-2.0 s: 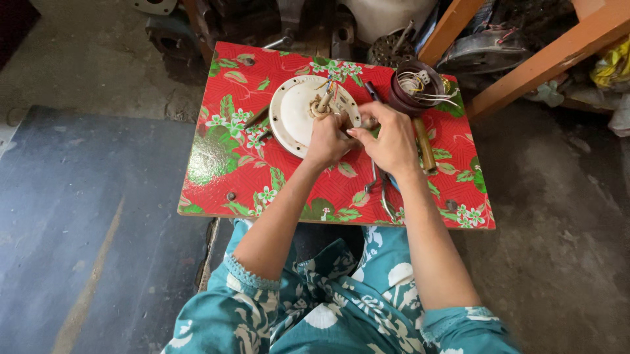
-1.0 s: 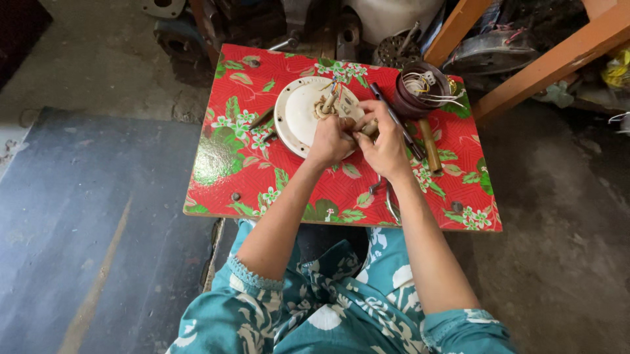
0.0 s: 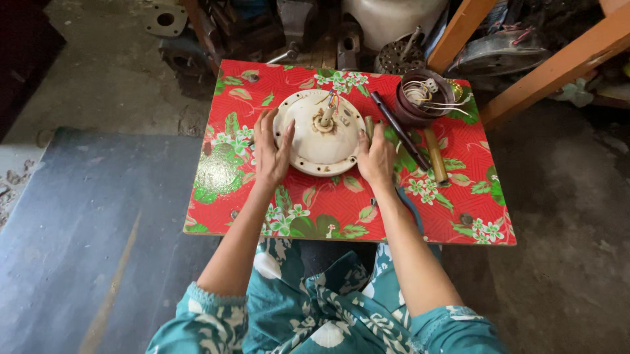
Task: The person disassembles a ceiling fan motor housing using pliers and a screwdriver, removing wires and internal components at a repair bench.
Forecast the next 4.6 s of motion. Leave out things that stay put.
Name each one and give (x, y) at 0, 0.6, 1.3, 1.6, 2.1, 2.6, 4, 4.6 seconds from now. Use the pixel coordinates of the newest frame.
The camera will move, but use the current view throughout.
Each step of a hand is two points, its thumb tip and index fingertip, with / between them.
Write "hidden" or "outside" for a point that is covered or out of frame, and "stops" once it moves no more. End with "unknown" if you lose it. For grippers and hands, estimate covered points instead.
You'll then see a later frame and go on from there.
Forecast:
maroon and white fan motor housing: (320, 133) (336, 140) (347, 149) (345, 148) (346, 133) (345, 112) (336, 124) (336, 132)
olive-handled screwdriver: (370, 130) (400, 135) (408, 134) (406, 129) (404, 128) (382, 164) (431, 152) (432, 149)
left hand: (294, 126)/(275, 108) (294, 119)/(292, 116) (300, 127)/(306, 139) (299, 123)/(296, 129) (310, 85)/(302, 109) (335, 41)/(313, 59) (382, 153)/(347, 92) (385, 122)/(367, 84)
right hand: (361, 131)/(371, 129) (390, 128)/(389, 127) (398, 125)/(387, 121) (395, 124)/(381, 121) (390, 123)/(378, 137) (375, 133)/(363, 152) (451, 129)/(422, 140) (413, 131)/(414, 137)

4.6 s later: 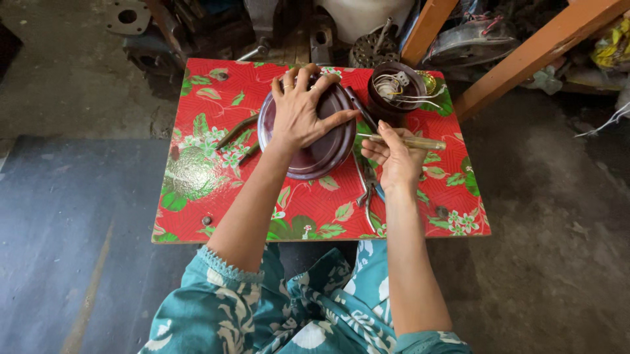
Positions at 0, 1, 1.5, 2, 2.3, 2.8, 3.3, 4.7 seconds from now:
maroon and white fan motor housing: (307, 128) (305, 127) (301, 124) (299, 119) (300, 121) (298, 120) (289, 119) (290, 119)
olive-handled screwdriver: (404, 141) (391, 142) (391, 134) (394, 129) (392, 133) (383, 127) (374, 126) (378, 129)
wooden-handled hammer: (408, 147) (408, 147) (408, 147) (408, 147) (408, 147) (408, 147) (408, 147) (386, 182)
left hand: (355, 115)/(335, 77) (357, 107)/(331, 76) (368, 121)/(357, 108) (362, 133)/(362, 126) (366, 132)/(367, 127) (357, 133)/(362, 127) (349, 136)/(351, 129) (350, 132)/(350, 122)
right hand: (384, 123)/(386, 129) (379, 123)/(378, 127) (383, 119)/(372, 121) (391, 118)/(378, 116) (391, 118)/(375, 120) (378, 116)/(367, 116) (365, 117)/(356, 114) (385, 169)/(381, 169)

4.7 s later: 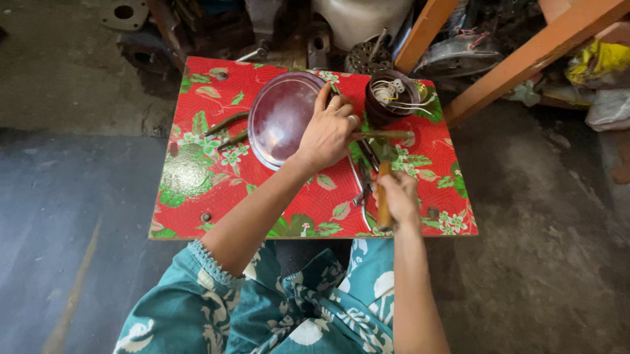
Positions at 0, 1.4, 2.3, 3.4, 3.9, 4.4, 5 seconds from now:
olive-handled screwdriver: (377, 134) (376, 132) (375, 136) (370, 136) (371, 127) (367, 140) (369, 153)
wooden-handled hammer: (384, 185) (430, 175) (431, 184) (409, 181) (407, 179) (402, 173) (402, 173)
left hand: (350, 136)/(351, 127) (355, 135)/(350, 127) (350, 135)/(347, 126) (352, 133)/(346, 125) (346, 128)/(342, 119) (319, 147)/(283, 72) (264, 79)/(262, 86)
right hand: (382, 173)/(378, 173) (444, 153)/(422, 167) (437, 156)/(422, 168) (409, 156)/(401, 170) (380, 141)/(401, 116) (374, 149)/(375, 134) (360, 154)/(362, 150)

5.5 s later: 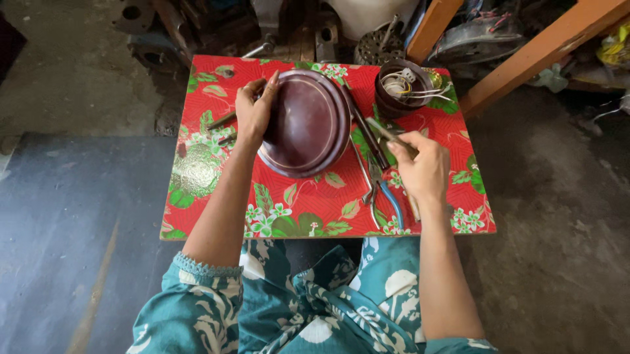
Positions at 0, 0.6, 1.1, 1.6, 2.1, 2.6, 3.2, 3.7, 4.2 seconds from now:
maroon and white fan motor housing: (303, 124) (315, 130) (323, 139) (322, 138) (303, 131) stops
olive-handled screwdriver: (389, 136) (390, 129) (389, 130) (388, 132) (387, 134) (366, 149) (377, 134) (379, 144) (373, 146)
left hand: (275, 77)/(264, 81) (305, 77)/(282, 85) (324, 79)/(307, 88) (301, 132)/(268, 120) (281, 82)/(273, 84) (296, 81)/(288, 80) (311, 77)/(301, 77) stops
right hand: (391, 145)/(395, 140) (333, 115)/(364, 105) (334, 90)/(351, 92) (359, 87)/(368, 105) (379, 131)/(383, 128) (361, 152)/(364, 149) (384, 146)/(381, 133) (370, 148)/(379, 145) (359, 142)/(357, 143)

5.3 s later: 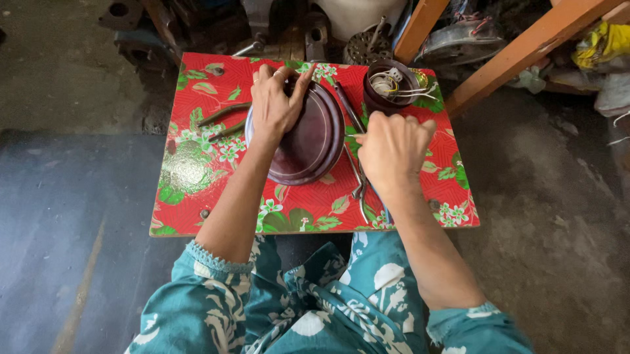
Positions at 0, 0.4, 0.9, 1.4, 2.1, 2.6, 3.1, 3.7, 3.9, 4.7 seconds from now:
olive-handled screwdriver: (366, 137) (372, 137) (380, 138) (380, 142) (377, 145) (358, 137) (359, 90) (379, 127) (380, 130) (374, 113)
left hand: (311, 73)/(295, 73) (308, 70)/(293, 74) (281, 72)/(266, 84) (260, 87)/(250, 99) (295, 80)/(268, 83) (295, 80)/(264, 84) (267, 87)/(242, 107) (324, 79)/(300, 71) (313, 71)/(287, 67) (298, 64)/(275, 69)
right hand: (361, 133)/(377, 134) (369, 124)/(370, 129) (375, 139)/(384, 135) (373, 140)/(381, 135) (365, 145)/(371, 143) (359, 132)/(373, 129) (361, 84)/(368, 81) (373, 130)/(388, 125) (371, 134)/(385, 129) (367, 113)/(376, 112)

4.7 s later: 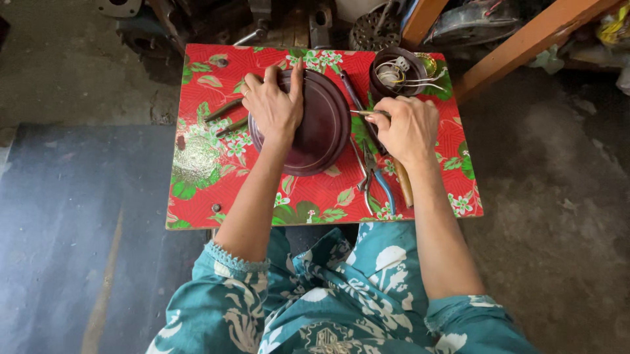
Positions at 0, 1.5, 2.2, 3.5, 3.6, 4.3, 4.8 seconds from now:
maroon and white fan motor housing: (301, 122) (311, 123) (312, 122) (316, 125) (316, 124) (314, 120) (317, 126)
olive-handled screwdriver: (376, 114) (392, 128) (389, 126) (380, 129) (384, 128) (398, 135) (396, 133)
left hand: (300, 66)/(277, 70) (277, 91)/(259, 99) (303, 129)/(270, 90) (316, 141)/(270, 92) (314, 139)/(268, 94) (319, 132)/(267, 127) (334, 137)/(286, 72)
right hand: (369, 114)/(379, 113) (385, 131)/(390, 121) (377, 130)/(374, 125) (389, 131)/(393, 133) (386, 130)/(393, 130) (389, 139)/(389, 132) (386, 137)/(385, 128)

